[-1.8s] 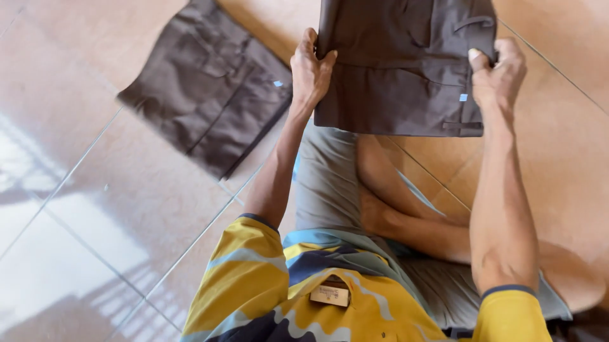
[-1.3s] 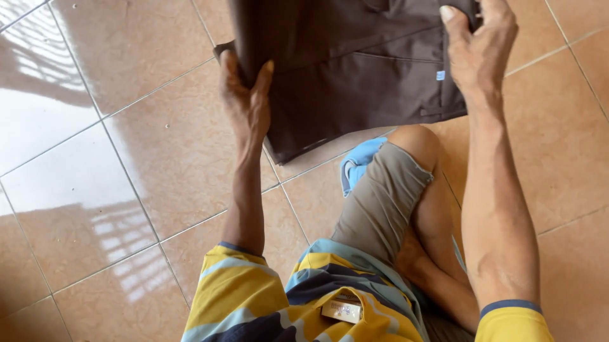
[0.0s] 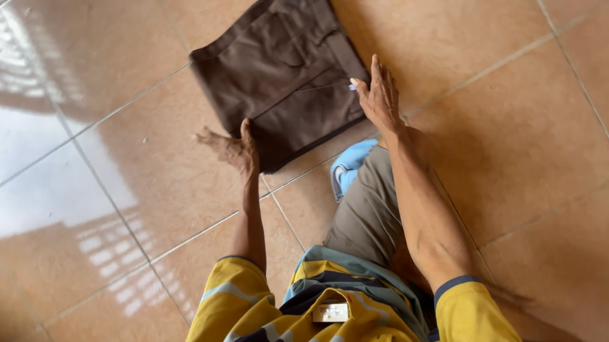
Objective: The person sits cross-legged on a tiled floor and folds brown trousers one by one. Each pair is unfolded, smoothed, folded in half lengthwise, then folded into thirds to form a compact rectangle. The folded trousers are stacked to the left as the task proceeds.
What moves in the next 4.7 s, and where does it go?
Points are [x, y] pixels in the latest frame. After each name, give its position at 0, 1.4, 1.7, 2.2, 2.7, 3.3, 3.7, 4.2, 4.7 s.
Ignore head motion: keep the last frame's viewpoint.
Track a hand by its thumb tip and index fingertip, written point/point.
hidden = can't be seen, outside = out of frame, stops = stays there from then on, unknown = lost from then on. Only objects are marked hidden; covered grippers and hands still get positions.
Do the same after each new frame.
brown trousers: hidden outside outside outside outside outside outside [588, 285] [519, 213]
left hand: [245, 119]/[201, 128] outside outside [587, 329]/[594, 329] [605, 308]/outside outside/[587, 334] outside [496, 153]/[496, 147] [438, 198]/[450, 169]
right hand: [355, 79]/[376, 55] outside outside outside outside outside outside [512, 199]/[548, 195] [488, 266]/[521, 266]

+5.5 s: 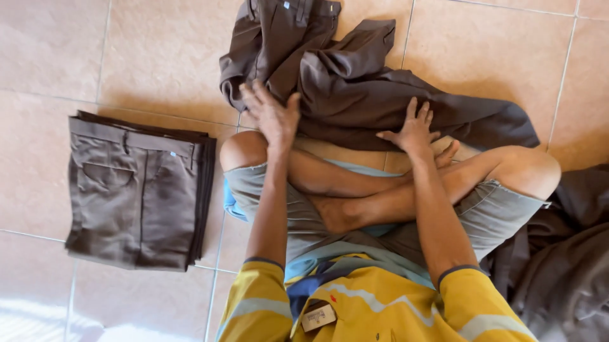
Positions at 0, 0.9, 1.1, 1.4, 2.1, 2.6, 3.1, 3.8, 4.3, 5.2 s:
brown trousers: [343, 85] [338, 90] [330, 95] [331, 96] [331, 97] [328, 108] [333, 99] [351, 100] [352, 101] [299, 83]
left hand: [297, 98]/[255, 81] [275, 113]/[280, 92] [349, 91]/[349, 60] [341, 118]/[325, 88] [371, 119]/[353, 75] [319, 88]/[318, 94] [239, 59]/[249, 61] [400, 98]/[412, 91] [392, 94]/[403, 92] unknown
right hand: [379, 137]/[415, 99] [348, 137]/[351, 122] [333, 152]/[345, 126] [380, 116]/[389, 109] [380, 110]/[383, 102] [396, 104]/[392, 83] [379, 175]/[387, 152] [406, 129]/[408, 121] [389, 107]/[400, 107] [432, 107]/[442, 93]

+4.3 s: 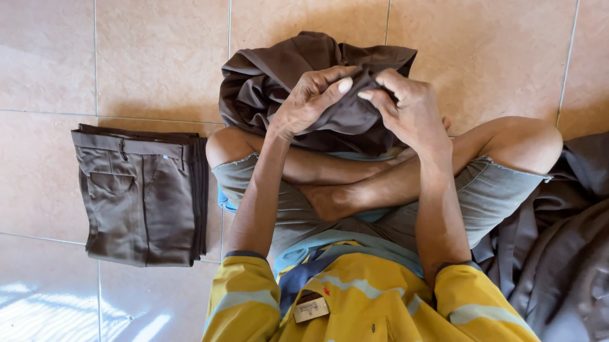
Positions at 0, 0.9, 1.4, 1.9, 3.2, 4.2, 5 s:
brown trousers: [314, 90] [288, 74] [334, 50] [353, 44] [330, 88] [332, 108] [331, 91]
right hand: [359, 92]/[370, 90] [429, 82]/[438, 66] [316, 120]/[313, 107] [511, 78]/[520, 64] [380, 125]/[385, 127] [387, 141]/[391, 138] [408, 104]/[409, 99]

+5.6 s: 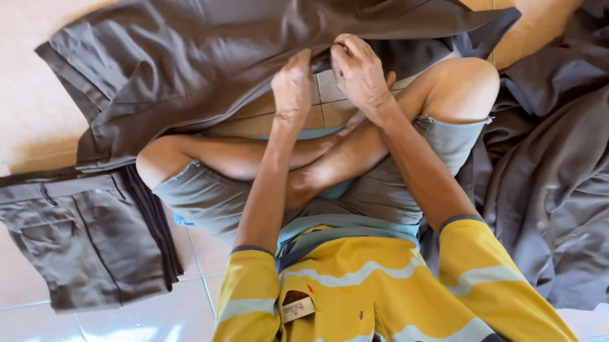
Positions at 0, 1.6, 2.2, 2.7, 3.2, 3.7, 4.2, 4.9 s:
brown trousers: [257, 52] outside [223, 41] [208, 37] [211, 39] [222, 47] [226, 63] [213, 47]
left hand: [305, 70]/[308, 55] [17, 30]/outside [235, 84]/[219, 57] [221, 93]/[198, 64] [223, 93]/[200, 64] [240, 100]/[232, 81] [243, 95]/[245, 96] [243, 96]/[253, 79]
right hand: [342, 55]/[336, 56] outside [337, 73]/[335, 48] [361, 28]/[369, 39] [364, 26]/[372, 45] [386, 36]/[387, 28] [392, 22]/[393, 24] [339, 46]/[339, 21]

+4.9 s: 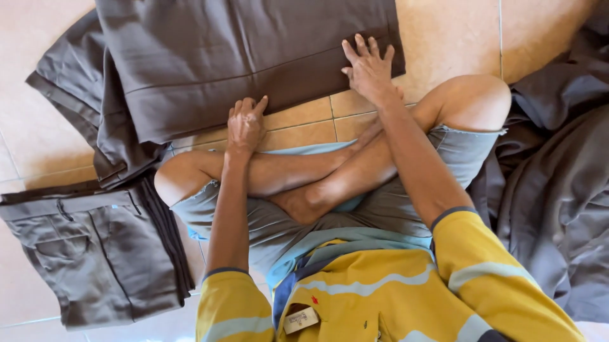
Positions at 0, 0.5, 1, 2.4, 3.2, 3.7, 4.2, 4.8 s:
brown trousers: [228, 66] [230, 63] [203, 72] [214, 69] [276, 61] [264, 60] [260, 54] [267, 63]
left hand: [257, 113]/[267, 96] [273, 117]/[267, 96] [281, 118]/[276, 94] [360, 121]/[356, 100] [318, 116]/[324, 115] [200, 111]/[193, 106] [142, 104]/[125, 109] [166, 127]/[119, 121]
right hand: [351, 63]/[351, 39] [391, 32]/[393, 31] [339, 42]/[358, 33] [283, 42]/[275, 34] [417, 29]/[434, 14] [325, 91]/[331, 52] [322, 86]/[330, 49] [321, 92]/[327, 52]

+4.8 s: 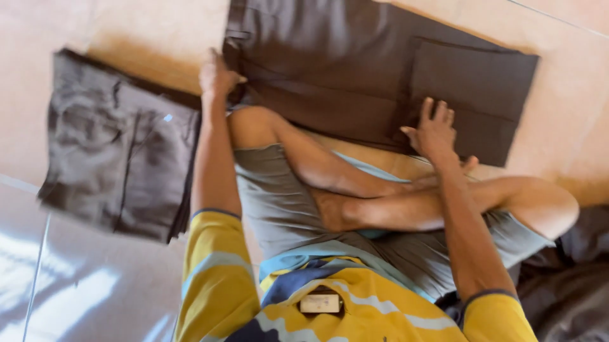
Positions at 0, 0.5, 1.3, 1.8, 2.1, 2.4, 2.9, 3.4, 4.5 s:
brown trousers: [371, 76] [364, 64] [361, 64] [364, 67] [416, 83] [426, 70] [360, 59] [390, 65] [377, 70]
left hand: [243, 76]/[208, 46] [370, 83]/[353, 68] [361, 84]/[357, 79] [363, 88]/[356, 81] [404, 110]/[402, 95] [419, 121]/[427, 116] [371, 127]/[383, 119] [363, 113]/[364, 112] [306, 94]/[301, 90]
right hand: [402, 127]/[429, 98] [412, 114]/[438, 97] [481, 110]/[492, 116] [489, 109]/[496, 112] [576, 104]/[584, 112] [568, 25]/[581, 39] [411, 78]/[422, 77] [460, 91]/[462, 96] [422, 50]/[447, 26]

